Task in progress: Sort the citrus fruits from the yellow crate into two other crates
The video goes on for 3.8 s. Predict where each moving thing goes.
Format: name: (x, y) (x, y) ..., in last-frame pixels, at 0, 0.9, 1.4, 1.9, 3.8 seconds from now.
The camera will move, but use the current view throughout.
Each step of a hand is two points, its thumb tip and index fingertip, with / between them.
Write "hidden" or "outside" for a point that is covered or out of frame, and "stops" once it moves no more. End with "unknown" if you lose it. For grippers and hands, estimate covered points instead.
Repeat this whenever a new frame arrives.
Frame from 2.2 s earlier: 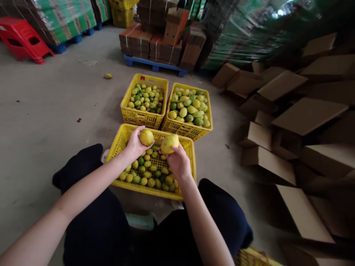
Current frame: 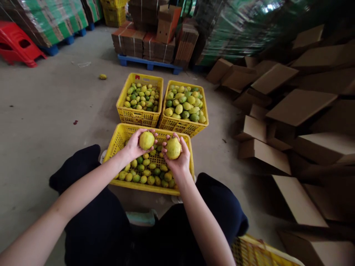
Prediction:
round yellow lemon: (146, 140) (155, 180) (138, 128) (110, 124) hidden
yellow lemon with a dark spot: (174, 149) (177, 150) (156, 170) hidden hidden
left hand: (147, 131)/(153, 130) (163, 174)/(161, 174) (136, 122)/(141, 125) (108, 119)/(115, 119) (186, 93)/(187, 91)
right hand: (179, 137)/(175, 135) (185, 147)/(181, 139) (150, 159)/(149, 160) (131, 123)/(131, 121) (185, 164)/(182, 153)

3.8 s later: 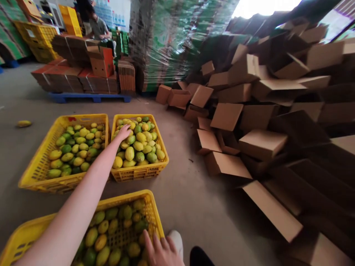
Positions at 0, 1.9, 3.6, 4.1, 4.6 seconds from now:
left hand: (131, 129)/(132, 125) outside unknown
right hand: (147, 257)/(141, 229) outside/(105, 253) outside outside unknown

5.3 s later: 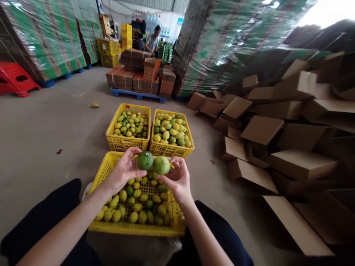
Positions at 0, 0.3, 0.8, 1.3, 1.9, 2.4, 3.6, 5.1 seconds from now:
dark green citrus fruit: (145, 160) (148, 158) (149, 154) (144, 153) (147, 155) (146, 154) (135, 168) (118, 158)
light green citrus fruit: (161, 165) (165, 162) (166, 158) (158, 160) (162, 162) (159, 162) (164, 174) (139, 162)
left hand: (148, 174)/(141, 154) (149, 170)/(147, 151) (147, 162)/(146, 152) (145, 157)/(144, 144) (143, 154)/(146, 151) (146, 156)/(147, 146) (134, 158)/(139, 154) (119, 152)/(120, 147)
right hand: (157, 178)/(172, 165) (164, 174)/(172, 159) (165, 168)/(170, 154) (161, 168)/(165, 157) (167, 165)/(164, 159) (164, 168)/(166, 159) (166, 161)/(161, 163) (136, 156)/(135, 158)

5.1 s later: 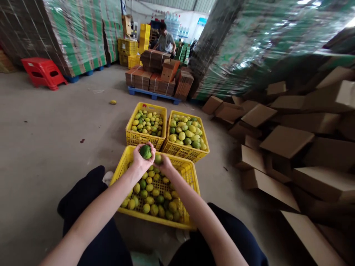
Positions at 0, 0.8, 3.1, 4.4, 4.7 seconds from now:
left hand: (146, 146)/(148, 142) (177, 164)/(183, 159) (133, 192)/(135, 184) (137, 189)/(137, 182) (153, 170)/(155, 167)
right hand: (156, 153)/(155, 154) (165, 165)/(166, 167) unknown

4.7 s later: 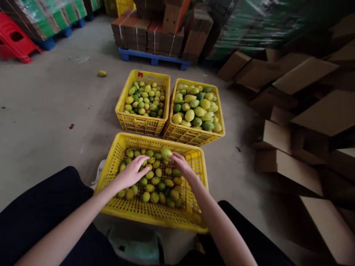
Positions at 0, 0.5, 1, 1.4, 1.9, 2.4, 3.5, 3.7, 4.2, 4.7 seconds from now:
large yellow-green lemon: (166, 154) (137, 166) (125, 162) (124, 164) (135, 156) (145, 154) (159, 155) (160, 151) (162, 162) (178, 169)
small yellow lemon: hidden hidden hidden hidden hidden (174, 162) (183, 163) (183, 163) (174, 168) (165, 172)
left hand: (147, 167)/(150, 161) (137, 157)/(136, 157) (126, 154)/(127, 149) (124, 155)/(128, 152) (137, 153)/(140, 150) (150, 158)/(148, 152) (158, 157)/(158, 142) (153, 142)/(164, 149) (169, 163)/(162, 153) (166, 182)/(166, 150)
right hand: (166, 157)/(165, 158) (182, 155)/(177, 151) (156, 173)/(157, 176) (164, 168)/(166, 165) (160, 165)/(164, 160) (168, 173)/(175, 156) (181, 176)/(192, 151) (191, 168)/(186, 157) (173, 165)/(162, 156) (183, 165)/(162, 163)

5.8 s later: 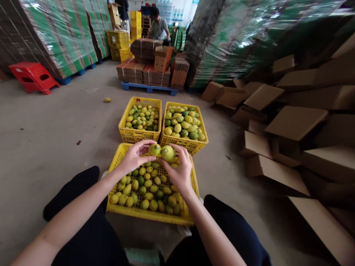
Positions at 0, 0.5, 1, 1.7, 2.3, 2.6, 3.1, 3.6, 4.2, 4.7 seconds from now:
large yellow-green lemon: (168, 153) (168, 152) (167, 150) (170, 154) (174, 154) (174, 160) (179, 161) (189, 166) (187, 170) (208, 135)
small yellow lemon: (155, 150) (154, 146) (154, 146) (151, 147) (151, 151) (152, 160) (146, 157) (141, 205) hidden hidden
left hand: (157, 159)/(156, 144) (150, 147)/(150, 144) (148, 147)/(153, 144) (150, 144)/(155, 147) (146, 146)/(157, 148) (146, 155)/(158, 157) (150, 153)/(156, 157) (157, 203)/(157, 202) (141, 175)/(147, 166) (143, 149)/(150, 148)
right hand: (163, 157)/(168, 145) (168, 154)/(171, 152) (172, 152)/(173, 149) (172, 150)/(165, 148) (177, 146)/(168, 147) (178, 149)/(171, 150) (180, 148)/(178, 151) (191, 151)/(188, 155) (196, 164)/(186, 158) (208, 129)/(208, 130)

